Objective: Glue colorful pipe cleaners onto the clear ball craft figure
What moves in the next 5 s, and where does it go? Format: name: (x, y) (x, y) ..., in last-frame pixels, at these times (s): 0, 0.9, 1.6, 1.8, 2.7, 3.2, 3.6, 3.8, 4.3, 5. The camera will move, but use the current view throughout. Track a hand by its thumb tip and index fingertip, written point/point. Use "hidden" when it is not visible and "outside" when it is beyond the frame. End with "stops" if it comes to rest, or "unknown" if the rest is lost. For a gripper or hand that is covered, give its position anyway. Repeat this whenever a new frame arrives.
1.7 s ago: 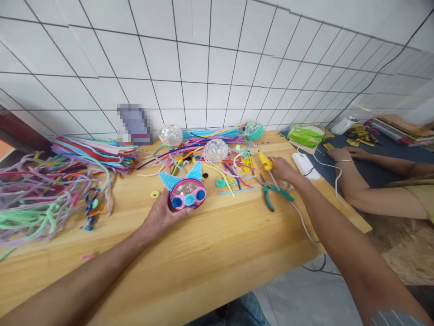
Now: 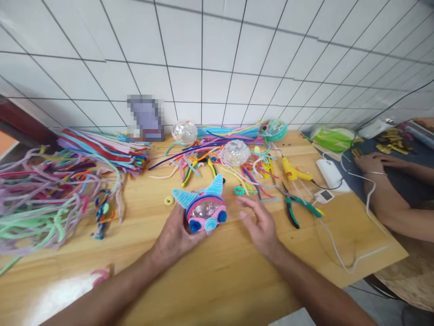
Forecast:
clear ball craft figure with blue ears: (205, 212) (208, 201) (206, 203) (207, 203) (208, 204) (205, 207) (206, 205) stops
yellow hot glue gun: (292, 171) (329, 148) (288, 170) (287, 172) (295, 175) stops
clear plastic ball: (235, 153) (235, 153) (235, 153) (235, 153) (235, 153) (235, 153) (235, 153) (235, 152) (218, 138) (221, 148)
translucent glue stick: (291, 172) (291, 172) hidden hidden (318, 131) (285, 144) hidden hidden hidden hidden
loose bunch of colorful pipe cleaners: (224, 154) (224, 154) (224, 154) (224, 154) (224, 154) (224, 154) (224, 154) (223, 155) (213, 147) (224, 155)
yellow utility knife: hidden hidden hidden hidden hidden hidden hidden (270, 168) (270, 168) (253, 152)
right hand: (230, 213)/(225, 199) (300, 163)/(297, 160) (284, 181)/(275, 169) (288, 179)/(278, 171) (303, 153)/(301, 155) (276, 145)/(276, 141) (253, 162)/(255, 152) (219, 167)/(230, 149) (208, 152)/(218, 134) (241, 158)/(245, 154)

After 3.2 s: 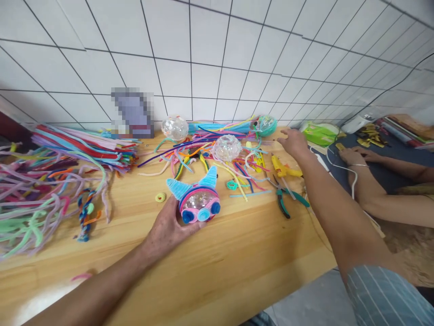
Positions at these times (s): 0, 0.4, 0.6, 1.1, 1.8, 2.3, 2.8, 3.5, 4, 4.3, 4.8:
teal-handled pliers: (285, 197) (285, 197) (285, 197) (285, 197) (285, 197) (285, 197) (285, 197) (285, 197) (290, 205) (285, 219) (277, 218)
clear plastic ball: (227, 148) (227, 148) (227, 148) (210, 135) (213, 145) (213, 145) (202, 137) (210, 143) stops
loose bunch of colorful pipe cleaners: (214, 150) (214, 150) (215, 151) (205, 143) (216, 151) (216, 151) (214, 145) (221, 153) stops
yellow utility knife: hidden hidden (261, 162) (261, 162) (245, 148) (254, 152) stops
right hand: (266, 141)/(266, 137) (244, 158)/(246, 148) (211, 163)/(222, 145) (200, 149)/(210, 131) (233, 155)/(237, 150) (228, 172)/(231, 160) (195, 150)/(198, 143) (269, 183)/(269, 186) (267, 187)/(269, 184) (256, 204)/(261, 202) (294, 185)/(308, 186)

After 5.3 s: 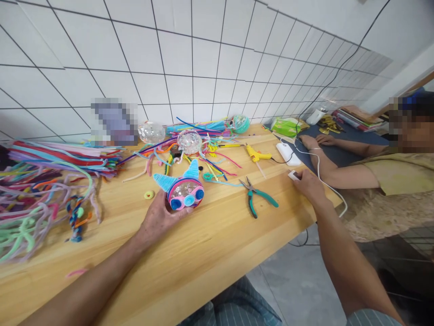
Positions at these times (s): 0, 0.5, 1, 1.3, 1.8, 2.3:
right hand: (283, 181)/(285, 178) (240, 160)/(245, 156) (237, 155)/(235, 151) (223, 149)/(220, 149) (233, 148)/(226, 147) (211, 190)/(207, 187)

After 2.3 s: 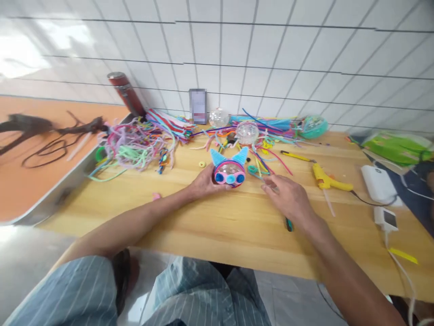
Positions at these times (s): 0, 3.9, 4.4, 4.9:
clear ball craft figure with blue ears: (229, 172) hidden (228, 145) (228, 150)
clear plastic ball: (247, 132) hidden (241, 81) (169, 108)

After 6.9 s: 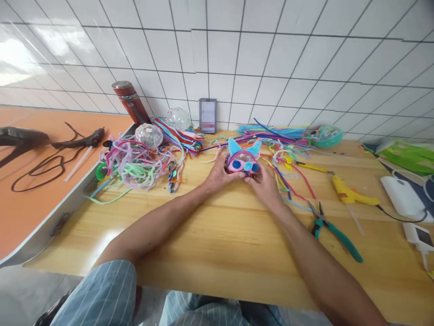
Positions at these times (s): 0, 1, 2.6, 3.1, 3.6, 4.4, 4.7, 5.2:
left hand: (234, 176)/(223, 156) (234, 177)/(225, 156) (233, 179)/(224, 156) (234, 175)/(228, 159) (205, 174)/(201, 159) (176, 152)/(180, 141) (178, 155)/(177, 142) (177, 154)/(179, 147)
right hand: (231, 178)/(238, 162) (231, 176)/(238, 159) (228, 178)/(237, 160) (231, 178)/(238, 163) (232, 179)/(244, 162) (203, 209)/(196, 197) (194, 212)/(186, 201) (186, 172)/(185, 164)

